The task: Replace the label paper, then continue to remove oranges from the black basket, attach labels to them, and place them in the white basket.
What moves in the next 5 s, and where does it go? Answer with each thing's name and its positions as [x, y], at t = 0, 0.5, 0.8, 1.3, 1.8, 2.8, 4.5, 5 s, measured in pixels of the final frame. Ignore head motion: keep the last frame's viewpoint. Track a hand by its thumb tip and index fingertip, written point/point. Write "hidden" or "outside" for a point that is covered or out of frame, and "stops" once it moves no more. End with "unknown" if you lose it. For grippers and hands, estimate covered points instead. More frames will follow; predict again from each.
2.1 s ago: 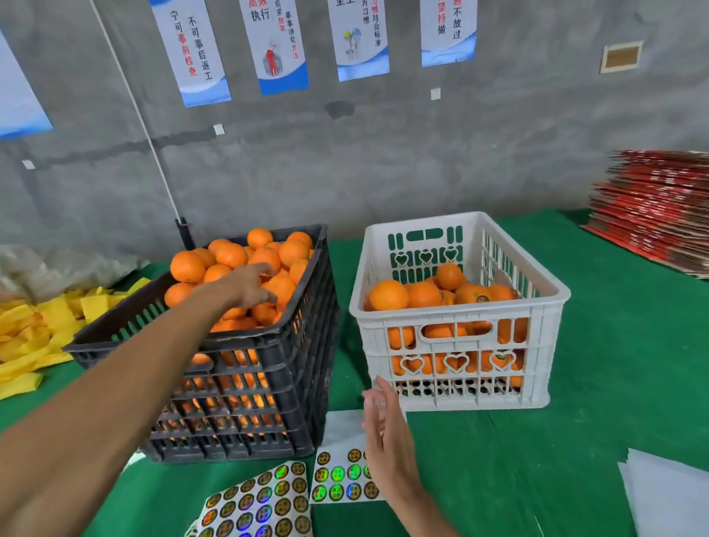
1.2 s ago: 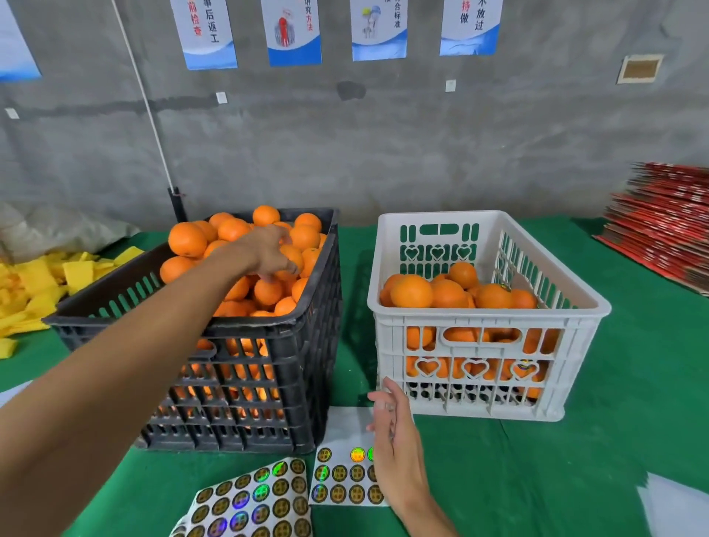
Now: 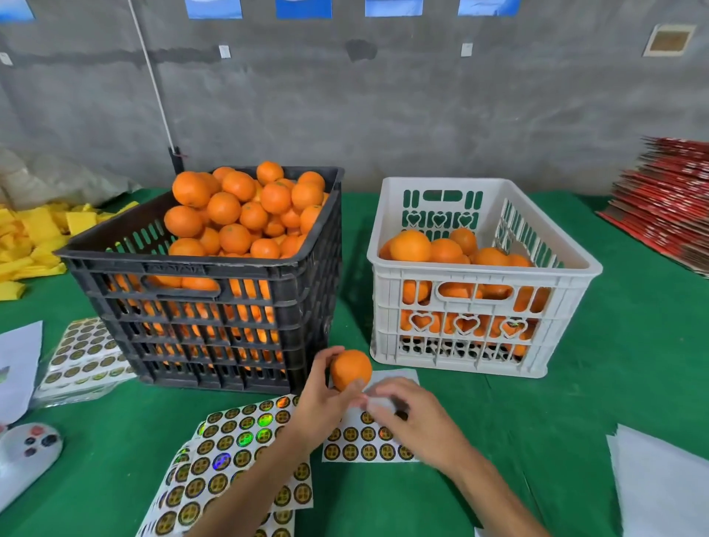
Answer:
orange: [351, 370] [347, 367] [348, 368] [355, 373] [354, 375] [395, 318] hidden hidden
orange: [276, 198] [276, 198] [276, 198] [276, 198] [276, 198] [276, 198] [281, 198] [312, 169]
partly used sticker sheet: [371, 421] [369, 421] [368, 420] [374, 420] [371, 428] [355, 413] stops
round holographic sticker: hidden hidden hidden hidden [380, 392] [419, 316] hidden hidden
left hand: [364, 380]/[348, 349] [360, 375]/[343, 346] [359, 378]/[344, 348] [366, 384]/[351, 352] [363, 383]/[349, 356] [413, 337]/[398, 289] [287, 207]/[289, 187] [331, 182]/[306, 143]
right hand: [367, 403]/[364, 396] [356, 433]/[358, 406] [357, 431]/[360, 406] [363, 412]/[363, 416] [389, 385]/[383, 392] [404, 361]/[401, 338] unknown

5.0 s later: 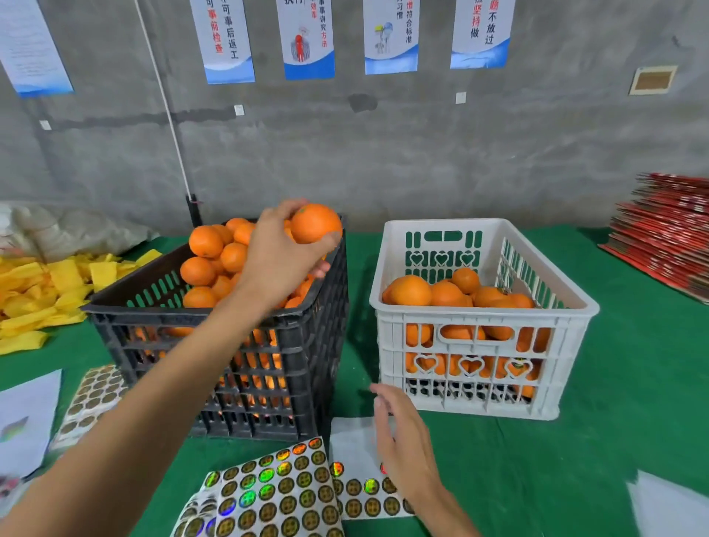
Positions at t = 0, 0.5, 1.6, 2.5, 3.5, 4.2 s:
orange: [316, 225] [364, 426] [359, 427] [360, 428] [385, 373] [498, 265]
partly used sticker sheet: [363, 471] [363, 471] [384, 475] [385, 478] [384, 467] [384, 467]
round holographic sticker: hidden hidden hidden [389, 463] hidden [510, 271]
left hand: [333, 236]/[310, 203] [384, 436]/[357, 402] [372, 435]/[350, 405] [374, 437]/[353, 407] [406, 392]/[387, 346] [408, 254]/[426, 234]
right hand: [376, 400]/[368, 384] [399, 423]/[388, 432] [381, 475]/[381, 457] [389, 460]/[383, 464] [389, 385]/[396, 347] [431, 279]/[428, 255]

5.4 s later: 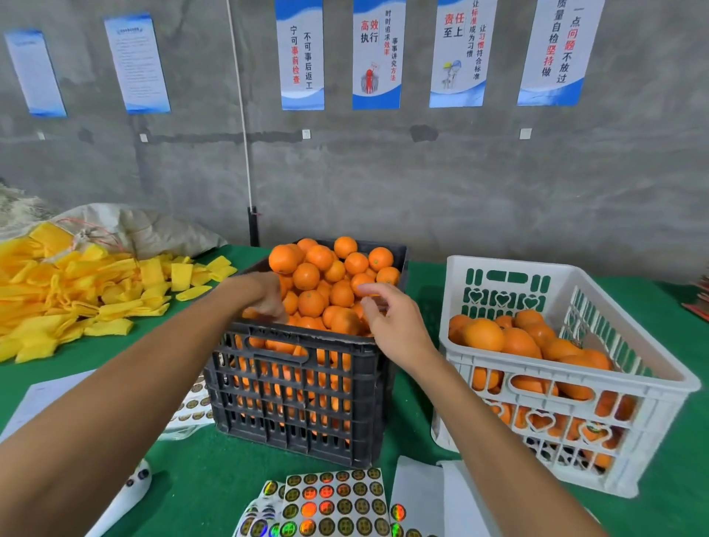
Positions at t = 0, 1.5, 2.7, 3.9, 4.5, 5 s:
orange: hidden [401, 463] [408, 468] [411, 470] [411, 469] [416, 439]
partly used sticker sheet: [421, 507] [441, 529] outside [464, 527] stops
round holographic sticker: hidden hidden hidden [442, 472] [437, 465] [439, 433]
left hand: [287, 315]/[281, 308] [408, 454]/[405, 438] [413, 463]/[415, 444] [419, 466]/[419, 446] [421, 468]/[423, 447] [426, 439]/[438, 424]
right hand: [366, 299]/[356, 288] outside/[415, 513] outside/[404, 531] [452, 476]/[441, 467] [450, 492]/[442, 457] [473, 444]/[478, 405]

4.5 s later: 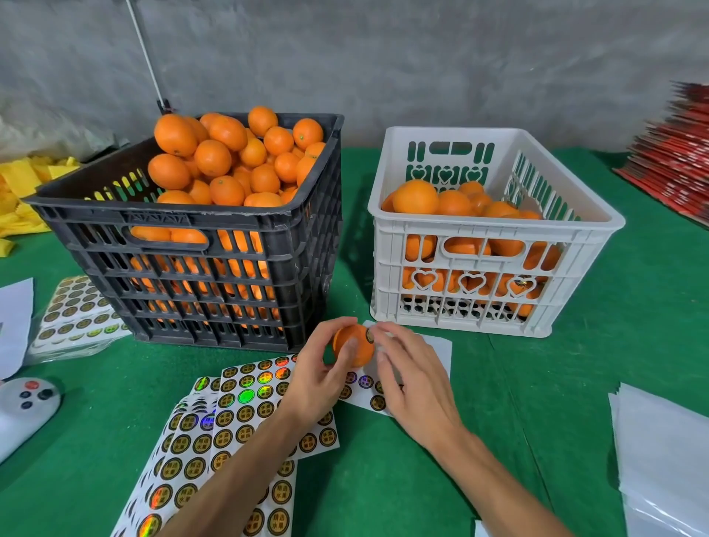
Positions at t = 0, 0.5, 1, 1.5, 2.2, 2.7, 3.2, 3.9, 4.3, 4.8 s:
orange: [353, 344] [356, 317] [466, 156] [540, 202] stops
orange: [175, 134] [175, 134] [175, 134] [175, 134] [182, 130] [202, 119] [351, 235] [351, 330] stops
partly used sticker sheet: [382, 376] [382, 376] [382, 376] [382, 376] [382, 376] [382, 376] [382, 376] [399, 371] [397, 374] [396, 377]
round holographic sticker: [370, 334] [369, 304] hidden hidden hidden hidden hidden hidden hidden hidden
left hand: [354, 339]/[357, 321] [355, 311]/[368, 296] [482, 122]/[463, 114] [246, 163]/[240, 149] [194, 167]/[177, 114] [224, 141]/[196, 101] [367, 269]/[350, 197] [367, 346]/[348, 309] stops
right hand: [382, 356]/[375, 327] [403, 309]/[409, 271] [464, 207]/[489, 153] [299, 185]/[300, 152] [248, 192]/[250, 175] [249, 184]/[250, 161] [384, 211]/[360, 190] [354, 397]/[355, 358] [359, 382]/[354, 370] [379, 357]/[374, 365]

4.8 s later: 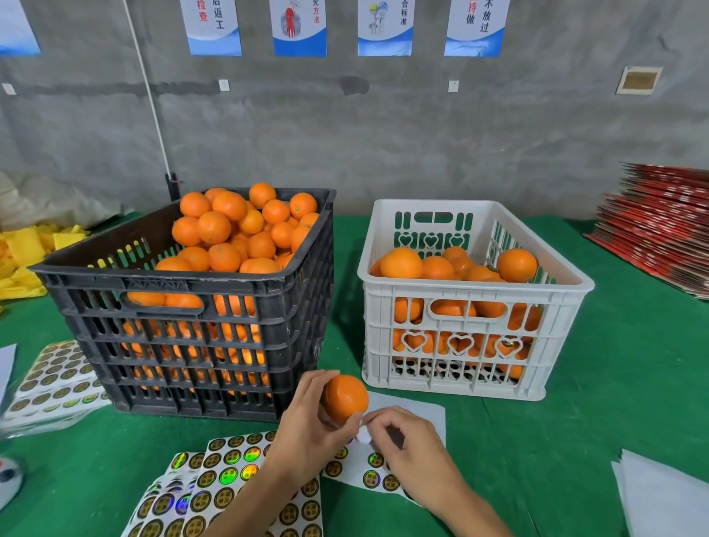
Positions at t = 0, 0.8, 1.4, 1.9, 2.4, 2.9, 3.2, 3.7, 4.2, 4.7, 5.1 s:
orange: [345, 399] [357, 379] [427, 325] [487, 278] stops
orange: hidden hidden hidden [305, 228] [306, 226] [354, 249] [357, 366] [331, 389] [336, 392] [338, 396] [357, 410]
partly used sticker sheet: [388, 445] [396, 490] [396, 490] [396, 490] [396, 490] [396, 490] [396, 490] [389, 451] [393, 471] [395, 473] [399, 479]
round holographic sticker: [363, 433] [376, 383] hidden hidden hidden hidden hidden hidden hidden hidden hidden
round holographic sticker: hidden hidden hidden hidden hidden hidden hidden hidden hidden [362, 429] [371, 403]
left hand: [363, 416]/[342, 373] [373, 413]/[387, 374] [386, 213]/[381, 166] [296, 245]/[310, 216] [294, 233]/[312, 225] [365, 280]/[353, 225] [382, 375]/[364, 343] [346, 391]/[334, 371] [348, 391]/[336, 370] [351, 396]/[339, 376] [374, 427]/[365, 377]
right hand: [371, 424]/[366, 434] [406, 387]/[393, 371] [415, 244]/[424, 207] [294, 249]/[296, 223] [299, 254]/[293, 233] [367, 240]/[371, 220] [388, 362]/[370, 366] [342, 459]/[344, 416] [349, 449]/[356, 424] [361, 425]/[361, 433] [374, 403]/[371, 398]

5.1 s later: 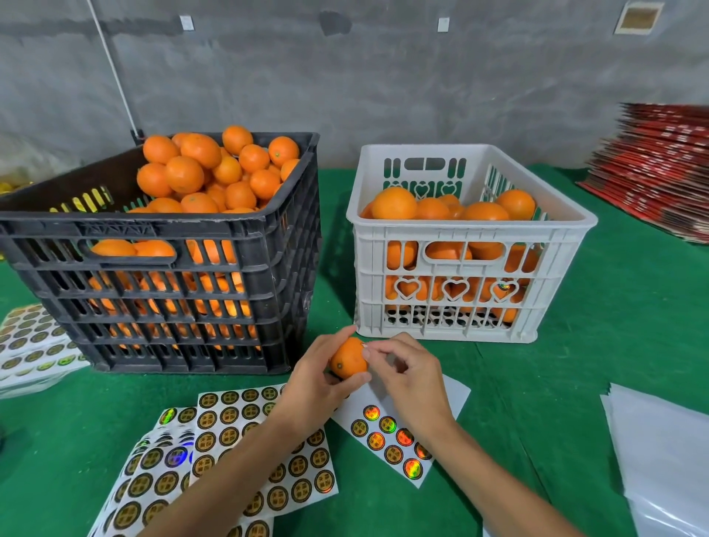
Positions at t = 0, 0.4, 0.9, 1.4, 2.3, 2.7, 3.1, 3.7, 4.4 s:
orange: [350, 358] [341, 325] [447, 144] hidden hidden hidden hidden hidden hidden
orange: [184, 174] [184, 174] [184, 174] [184, 174] [197, 172] [233, 131] [342, 234] [331, 343] [326, 344]
partly used sticker sheet: [397, 423] [397, 423] [397, 423] [397, 423] [397, 423] [397, 423] [397, 423] [397, 423] [407, 407]
round holographic sticker: [364, 351] [354, 313] hidden hidden hidden hidden hidden hidden hidden
left hand: [368, 373]/[357, 325] [351, 343]/[338, 295] [426, 151]/[421, 109] [232, 212]/[225, 194] [179, 201]/[193, 170] [246, 156]/[235, 105] [360, 262]/[346, 195] [354, 355]/[329, 320] [348, 349]/[324, 321]
right hand: [367, 350]/[365, 346] [367, 350]/[360, 318] [430, 186]/[448, 134] [245, 184]/[242, 164] [248, 197]/[243, 226] [244, 170]/[230, 156] [363, 215]/[347, 213] [379, 357]/[365, 343] [350, 388]/[350, 368]

